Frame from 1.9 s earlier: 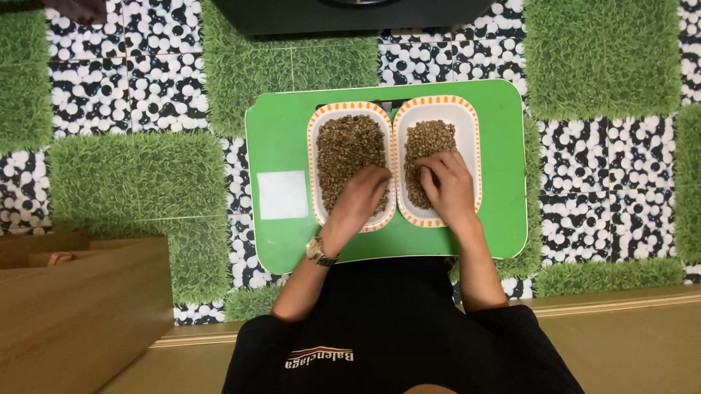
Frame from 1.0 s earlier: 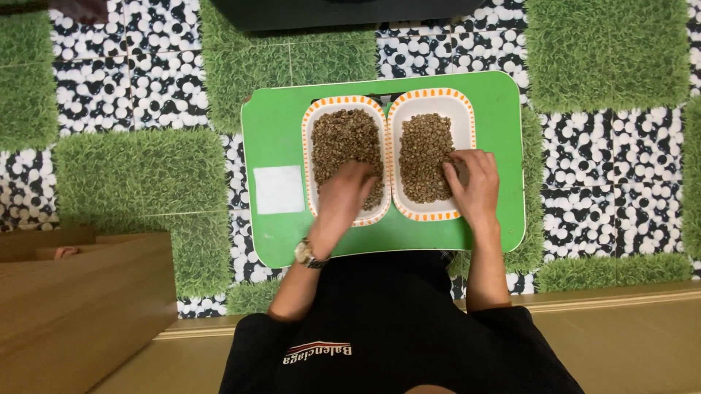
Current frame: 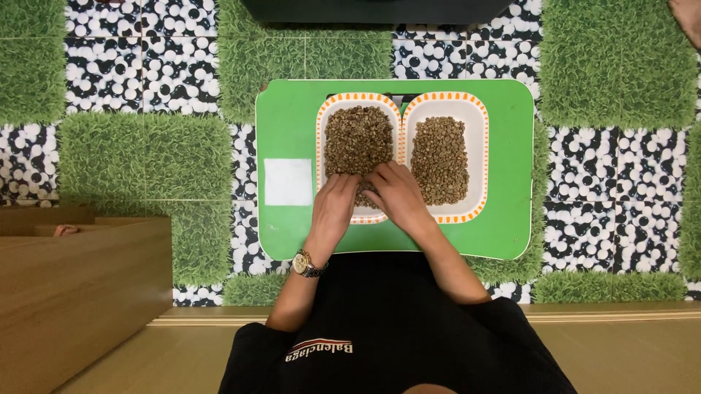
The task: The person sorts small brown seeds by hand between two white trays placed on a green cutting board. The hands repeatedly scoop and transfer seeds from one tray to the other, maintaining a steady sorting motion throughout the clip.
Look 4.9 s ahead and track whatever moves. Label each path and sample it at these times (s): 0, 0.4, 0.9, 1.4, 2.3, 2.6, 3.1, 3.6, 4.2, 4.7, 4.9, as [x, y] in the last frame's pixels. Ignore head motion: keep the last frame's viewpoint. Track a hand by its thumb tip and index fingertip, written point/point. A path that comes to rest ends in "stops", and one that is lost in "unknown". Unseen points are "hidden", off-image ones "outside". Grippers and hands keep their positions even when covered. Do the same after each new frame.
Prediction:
pinch of small brown seeds: hidden hidden [372, 183] [418, 179] [434, 167] hidden hidden hidden hidden hidden hidden
left hand: [358, 183]/[362, 178] [359, 183]/[356, 184] [367, 192]/[360, 197] [399, 192]/[391, 196] [371, 204]/[356, 191] [364, 198]/[358, 183] [359, 193]/[357, 194] [354, 192]/[355, 191] [361, 192]/[357, 191] stops
right hand: [364, 192]/[369, 179] [364, 187]/[368, 184] [373, 184]/[375, 181] [418, 178]/[425, 177] [436, 167]/[440, 167] [418, 175]/[425, 172] [366, 198]/[372, 189] [364, 189]/[370, 188] [369, 191]/[368, 188] [364, 189]/[367, 184] [362, 187]/[366, 187]

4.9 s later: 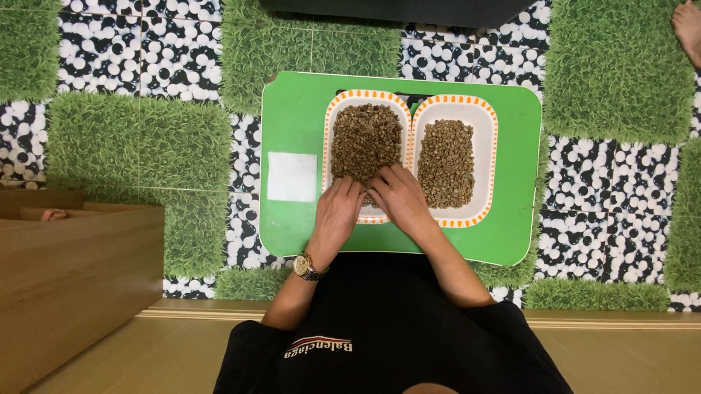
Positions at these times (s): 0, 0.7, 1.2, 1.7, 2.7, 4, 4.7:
pinch of small brown seeds: hidden [398, 181] [432, 183] hidden hidden [384, 187] [399, 188]
left hand: [366, 191]/[360, 194] [380, 196]/[372, 198] [414, 185]/[431, 184] [395, 179]/[383, 179] [359, 185]/[355, 182] [366, 188]/[369, 183] [387, 191]/[384, 188]
right hand: [368, 187]/[372, 186] [397, 183]/[400, 180] [459, 172]/[458, 168] [428, 177]/[431, 171] [362, 183]/[364, 179] [383, 186]/[388, 184] [397, 191]/[403, 188]

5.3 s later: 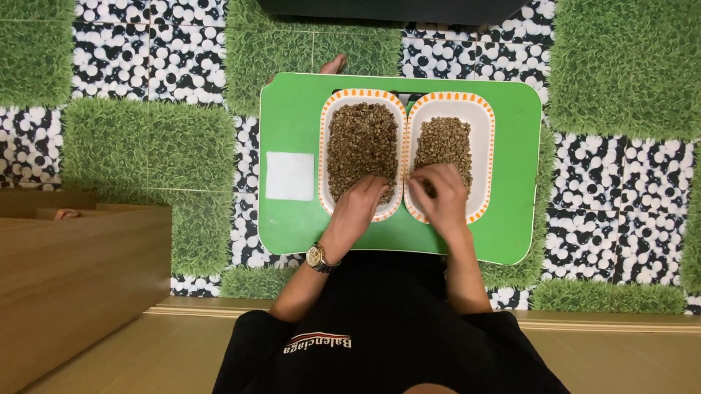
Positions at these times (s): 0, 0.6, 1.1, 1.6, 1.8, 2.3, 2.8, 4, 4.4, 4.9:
pinch of small brown seeds: [409, 177] [452, 173] hidden hidden hidden hidden hidden [376, 181] [375, 180] [418, 167]
left hand: [386, 188]/[385, 183] [432, 183]/[446, 173] [378, 175]/[364, 163] [365, 170]/[360, 166] [360, 172]/[359, 169] [358, 165]/[361, 160] [358, 165]/[358, 165] [373, 183]/[375, 182] stops
right hand: [411, 179]/[413, 176] [460, 174]/[462, 171] [397, 172]/[401, 160] [368, 165]/[368, 157] [366, 169]/[368, 164] [368, 165]/[370, 164] [365, 172]/[369, 169] [379, 184]/[381, 176] [378, 182]/[379, 178] [420, 169]/[420, 167]

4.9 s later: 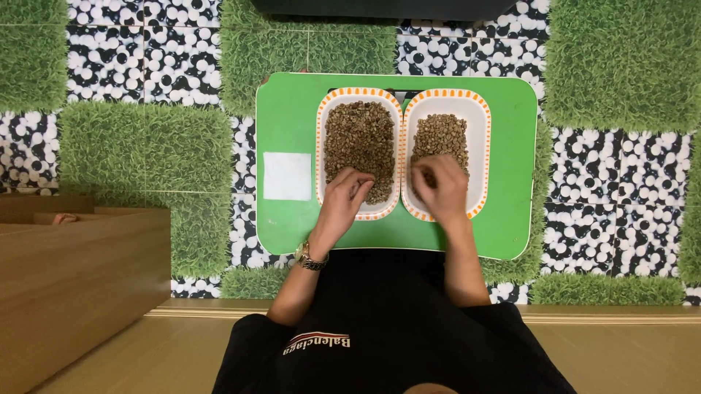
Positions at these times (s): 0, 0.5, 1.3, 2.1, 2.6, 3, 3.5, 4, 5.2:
pinch of small brown seeds: [413, 165] [438, 171] hidden hidden [358, 164] [408, 163] [432, 162] hidden hidden
left hand: [370, 184]/[372, 180] [433, 176]/[434, 172] [360, 167]/[349, 154] [354, 166]/[355, 166] [353, 167]/[358, 164] [368, 168]/[371, 162] [425, 163]/[423, 162] [412, 174]/[409, 171] [350, 161]/[351, 158]
right hand: [415, 167]/[415, 165] [453, 168]/[455, 169] [370, 167]/[370, 148] [360, 166]/[361, 162] [362, 167]/[364, 164] [407, 165]/[414, 164] [444, 164]/[452, 168] [440, 164]/[442, 164] [354, 161]/[355, 155]

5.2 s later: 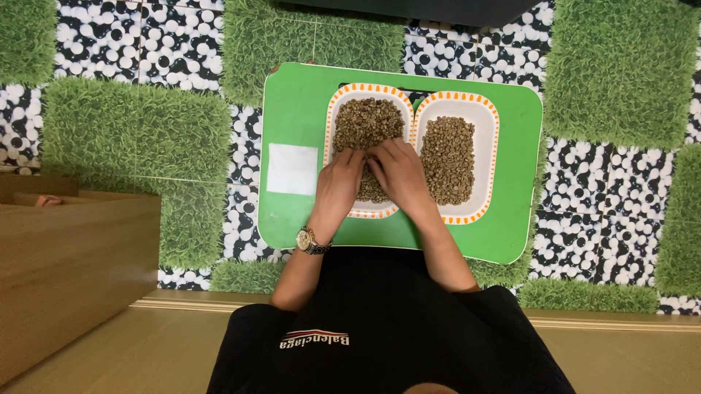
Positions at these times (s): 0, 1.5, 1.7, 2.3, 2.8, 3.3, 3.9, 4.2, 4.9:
pinch of small brown seeds: hidden [424, 163] [453, 170] hidden hidden hidden hidden hidden [396, 162]
left hand: [364, 160]/[365, 157] [418, 170]/[424, 163] [445, 176]/[449, 169] [376, 172]/[364, 160] [360, 171]/[360, 165] [364, 166]/[362, 166] [367, 166]/[365, 171] [366, 167]/[363, 172] [385, 164]/[389, 159]
right hand: [369, 161]/[369, 154] [452, 166]/[453, 160] [465, 167]/[466, 161] [393, 174]/[397, 160] [370, 171]/[370, 160] [370, 166]/[371, 162] [372, 167]/[372, 164] [373, 166]/[375, 163] [399, 167]/[400, 163]

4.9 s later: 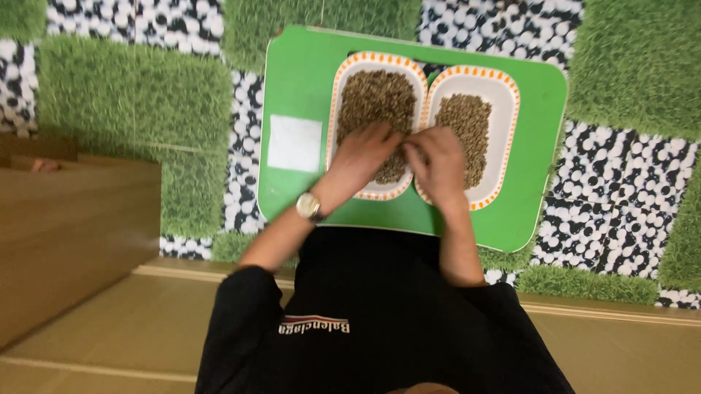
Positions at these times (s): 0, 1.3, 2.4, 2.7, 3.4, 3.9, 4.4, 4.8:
pinch of small brown seeds: [403, 140] hidden [381, 100] [392, 143] [400, 172] [432, 174] hidden hidden
left hand: [391, 142]/[396, 136] [362, 82]/[365, 77] [370, 112]/[376, 116] [383, 146]/[388, 150] [397, 174]/[398, 173] [392, 178]/[393, 174] [367, 168]/[354, 158] [366, 171]/[356, 157]
right hand: [406, 146]/[408, 141] [446, 146]/[452, 143] [443, 149]/[447, 146] [416, 157]/[420, 154] [398, 174]/[398, 171] [435, 174]/[438, 172] [440, 170]/[448, 171] [418, 170]/[425, 171]

